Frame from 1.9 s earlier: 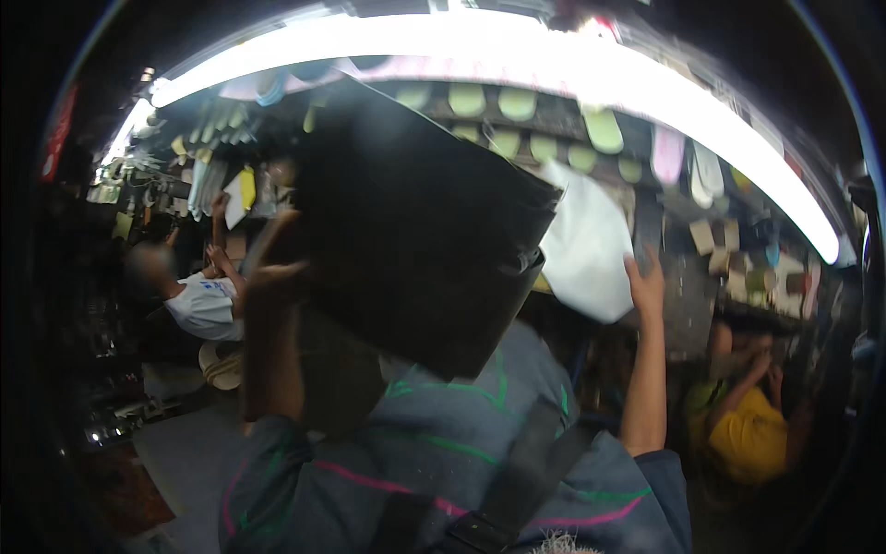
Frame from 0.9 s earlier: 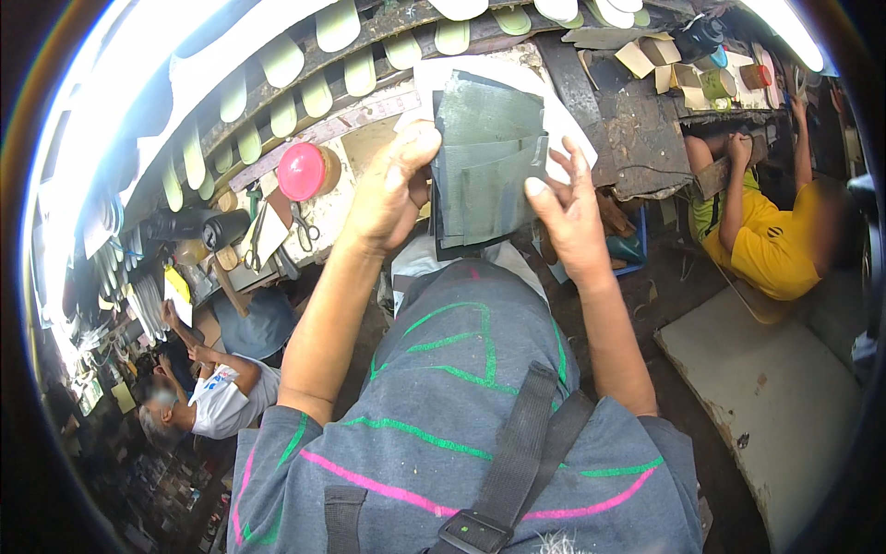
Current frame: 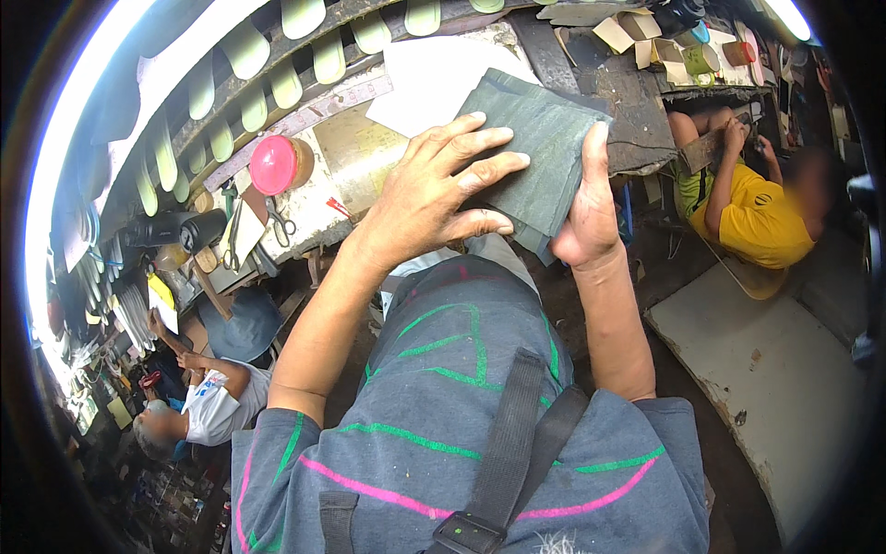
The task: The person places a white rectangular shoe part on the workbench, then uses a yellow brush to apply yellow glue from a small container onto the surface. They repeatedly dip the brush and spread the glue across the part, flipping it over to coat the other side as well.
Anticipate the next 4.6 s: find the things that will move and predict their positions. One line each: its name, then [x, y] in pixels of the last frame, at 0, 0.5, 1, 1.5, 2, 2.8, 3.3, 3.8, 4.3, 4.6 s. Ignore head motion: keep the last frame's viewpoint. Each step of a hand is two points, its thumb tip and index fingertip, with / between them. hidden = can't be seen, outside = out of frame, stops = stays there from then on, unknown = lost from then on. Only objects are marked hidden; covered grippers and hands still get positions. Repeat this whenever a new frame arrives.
dark leather piece: [534, 159] [524, 166] [484, 141] [493, 156] [733, 201] [603, 102] [569, 99] stops
white rectangular sheet: [446, 86] [446, 86] [446, 86] [446, 86] [477, 103] [481, 125] [440, 148] [451, 157] [456, 138] [440, 184]
left hand: [504, 232]/[519, 160] [501, 194]/[505, 170] [375, 141]/[386, 128] [389, 158]/[403, 148] [500, 191]/[515, 155] [473, 186]/[483, 176] [403, 216]/[409, 202] [396, 225]/[405, 207] [385, 149]/[374, 133] [364, 174]/[359, 147]
right hand: [607, 128]/[522, 107] [563, 161]/[501, 149] [555, 187]/[540, 167] [586, 190]/[543, 172] [750, 219]/[740, 205] [577, 130]/[601, 96] [554, 153]/[559, 128] [507, 178]/[514, 150] [535, 148]/[544, 111] [504, 247]/[514, 227]

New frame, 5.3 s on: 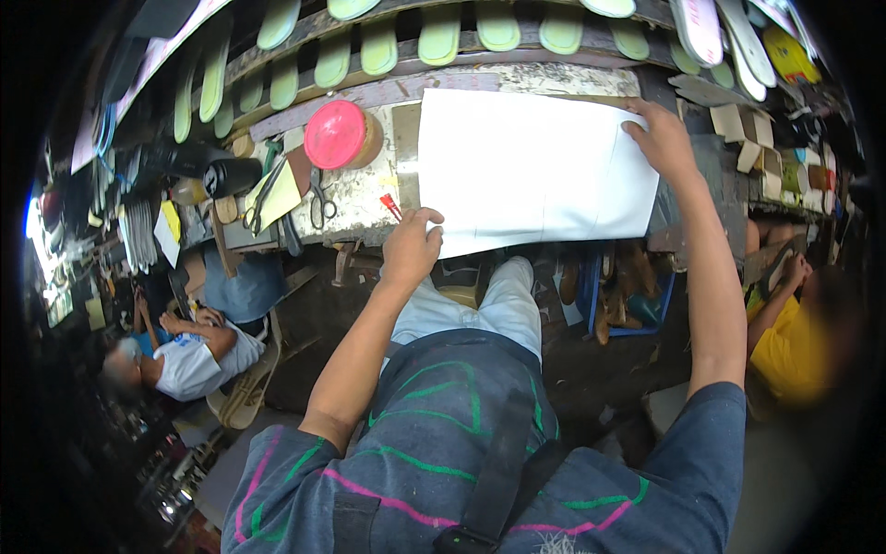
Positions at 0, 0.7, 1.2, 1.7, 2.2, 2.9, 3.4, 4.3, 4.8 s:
white rectangular sheet: [533, 169] [508, 163] stops
left hand: [438, 231]/[435, 221] [418, 230]/[412, 223] [419, 347]/[420, 335] [408, 345]/[411, 334] [458, 306]/[456, 280] [490, 296]/[501, 285] [347, 282]/[346, 275] [241, 193]/[242, 184] [230, 198]/[227, 192]
right hand: [633, 124]/[629, 103] [595, 105]/[597, 86] [509, 332]/[505, 315] [512, 375]/[510, 385] [529, 376]/[523, 369] [566, 376]/[568, 375] [438, 437]/[412, 424] [378, 474]/[347, 462] [360, 471]/[363, 463]

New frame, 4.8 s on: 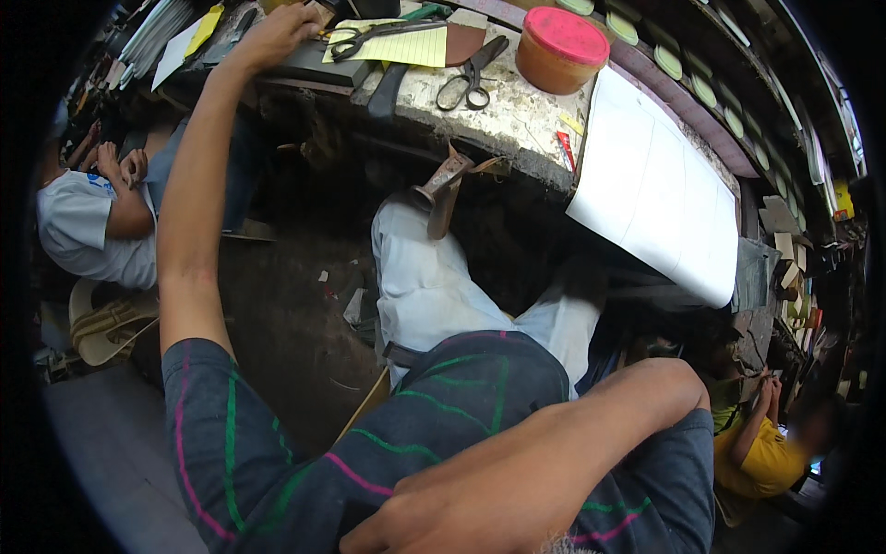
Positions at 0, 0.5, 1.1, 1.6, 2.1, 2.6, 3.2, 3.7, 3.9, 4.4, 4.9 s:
yellow pencil: [330, 29] [287, 41] [353, 185] hidden hidden hidden hidden hidden hidden hidden hidden
yellow toothbrush: hidden hidden hidden hidden hidden hidden hidden [296, 172] [299, 166] [299, 202] [303, 119]
glue-encrusted stick: hidden [320, 139] [320, 139] [320, 139] [320, 139] [320, 139] [320, 139] [320, 139] [320, 139] [320, 139] [322, 121]
left hand: [313, 27]/[313, 22] [251, 44]/[252, 38] [326, 214]/[322, 205] [440, 169]/[436, 163] [450, 183]/[447, 177] [300, 178]/[281, 172] [291, 138]/[284, 138] [297, 199]/[289, 197] [301, 187]/[290, 164] [298, 222]/[290, 206] [339, 132]/[307, 124]
right hand: outside outside outside [489, 537]/[411, 518] [520, 435]/[481, 399] [526, 311]/[499, 284] [490, 291]/[482, 272] [491, 298]/[484, 281] [494, 294]/[487, 277] [494, 303]/[488, 287] [455, 301]/[447, 282]

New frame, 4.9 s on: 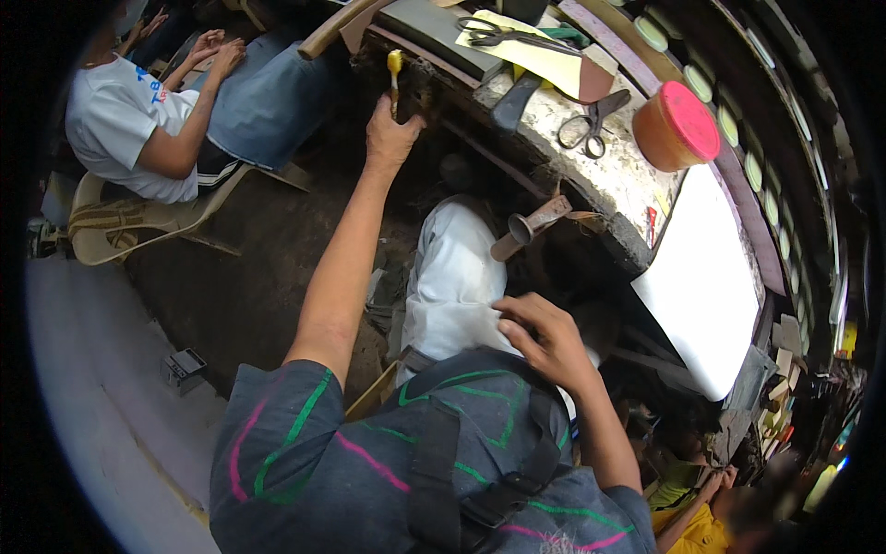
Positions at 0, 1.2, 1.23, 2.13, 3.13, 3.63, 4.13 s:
yellow toothbrush: [395, 86] [386, 126] [388, 138] [399, 181] [382, 124] [281, 150] [691, 63]
glue-encrusted stick: [419, 97] [421, 149] [422, 148] [431, 153] [426, 152] [414, 144] hidden
left hand: [428, 114]/[396, 92] [390, 141]/[386, 138] [387, 149]/[382, 145] [385, 178]/[376, 170] [372, 136]/[361, 129] [283, 171]/[272, 155] [679, 143]/[679, 91]
right hand: [502, 329]/[499, 307] [403, 198]/[427, 170] [406, 196]/[431, 170] [423, 208]/[430, 210] [417, 209]/[428, 209] [412, 264]/[441, 220] [706, 289]/[719, 257]

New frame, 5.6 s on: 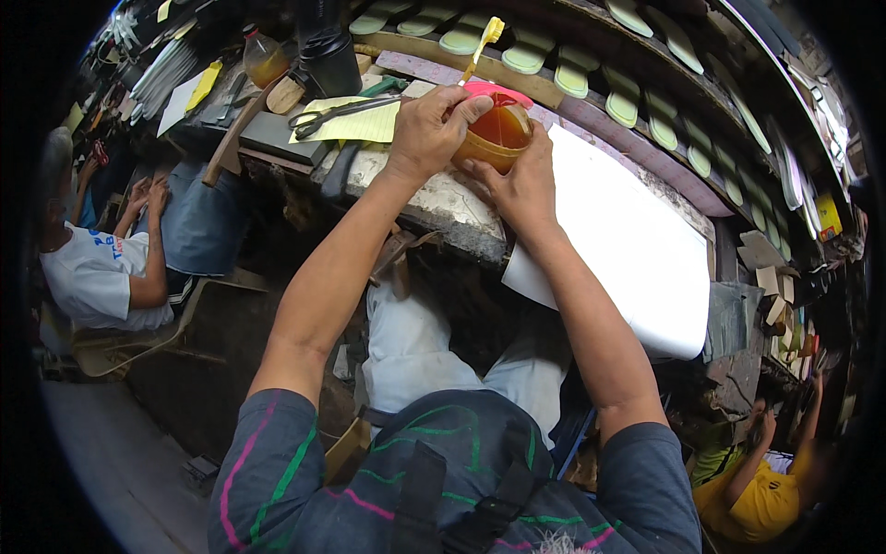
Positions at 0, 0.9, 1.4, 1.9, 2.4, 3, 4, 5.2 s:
white rectangular sheet: [620, 249] [620, 249] [620, 249] [620, 249] [620, 249] [620, 249] [620, 249] [594, 248]
yellow toothbrush: [478, 53] [481, 81] [363, 42] [363, 30] outside [465, 155] [422, 171] [445, 98]
round glue container: [493, 138] [465, 157] [458, 140] [477, 124] stops
pink round lid: [496, 94] [475, 128] [414, 71] [437, 57] stops
left hand: [488, 102]/[473, 100] [470, 162]/[461, 124] [384, 42]/[391, 51] [382, 75]/[383, 38] [378, 56]/[389, 27] [430, 191]/[430, 172] [392, 196]/[394, 175] [412, 96]/[422, 85]
right hand: [472, 164]/[530, 121] [442, 174]/[492, 120] [435, 178]/[497, 127] [443, 151]/[517, 115] [575, 227]/[642, 180] [638, 326]/[666, 304] [531, 504]/[470, 492] [685, 283]/[694, 261]

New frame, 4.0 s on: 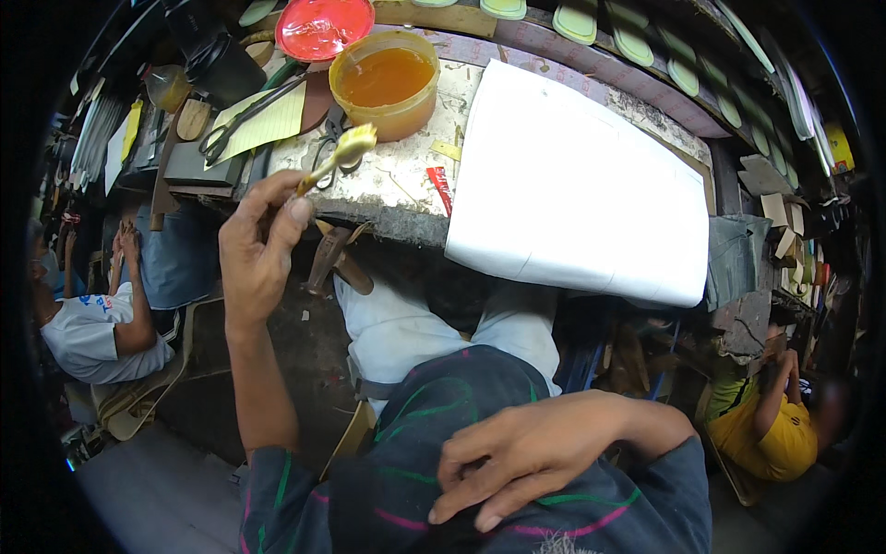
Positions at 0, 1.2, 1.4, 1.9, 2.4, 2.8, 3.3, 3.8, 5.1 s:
white rectangular sheet: [581, 191] [569, 185] [561, 187] [555, 197] [552, 203] stops
yellow toothbrush: [330, 163] [337, 69] [351, 71] [304, 87] [493, 117] [462, 107] [498, 113] [615, 170] [663, 210]
left hand: [301, 205]/[301, 177] [297, 82]/[307, 63] [323, 77]/[331, 65] [256, 94]/[275, 79] [440, 150]/[455, 125] [436, 134]/[440, 118] [469, 138]/[478, 125] [573, 179]/[583, 168] [633, 213]/[635, 204]
right hand: [493, 524]/[433, 512] [681, 221]/[689, 194] [662, 240]/[673, 207] [654, 265]/[670, 233] [668, 257]/[681, 229] [666, 260]/[679, 231] [677, 263]/[692, 235] [687, 262]/[700, 235] [688, 261]/[706, 238]

